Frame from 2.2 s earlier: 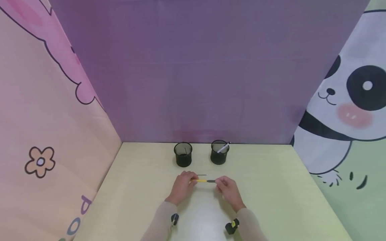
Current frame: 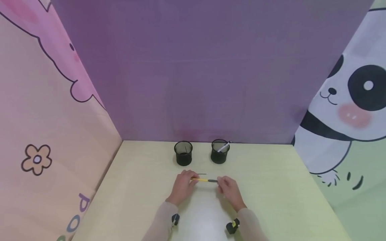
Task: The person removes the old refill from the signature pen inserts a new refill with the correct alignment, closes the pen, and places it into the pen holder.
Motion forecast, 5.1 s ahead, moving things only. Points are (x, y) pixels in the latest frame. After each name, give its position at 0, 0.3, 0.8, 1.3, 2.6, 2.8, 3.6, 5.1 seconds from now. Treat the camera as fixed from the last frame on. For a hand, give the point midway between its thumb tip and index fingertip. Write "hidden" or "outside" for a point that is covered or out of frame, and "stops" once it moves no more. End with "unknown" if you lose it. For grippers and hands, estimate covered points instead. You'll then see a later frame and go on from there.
yellow pen barrel: (201, 179) (201, 180) (199, 179) (199, 179) (198, 180) (199, 180) (199, 182) (206, 174)
black pen grip section with refill: (213, 181) (213, 182) (211, 179) (211, 180) (211, 180) (210, 181) (211, 183) (219, 175)
left hand: (200, 179) (200, 180) (198, 178) (197, 178) (197, 179) (197, 179) (198, 181) (185, 185)
right hand: (219, 180) (219, 181) (218, 179) (218, 181) (215, 180) (216, 181) (218, 184) (224, 174)

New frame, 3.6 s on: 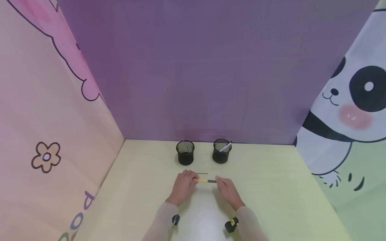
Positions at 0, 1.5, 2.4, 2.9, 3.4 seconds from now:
yellow pen barrel: (201, 180) (208, 173) (223, 155) (228, 147) (224, 149)
black pen grip section with refill: (212, 181) (221, 174) (236, 153) (240, 147) (231, 145)
left hand: (200, 180) (187, 183) stops
right hand: (219, 182) (225, 174) (241, 152) (245, 145) (235, 143)

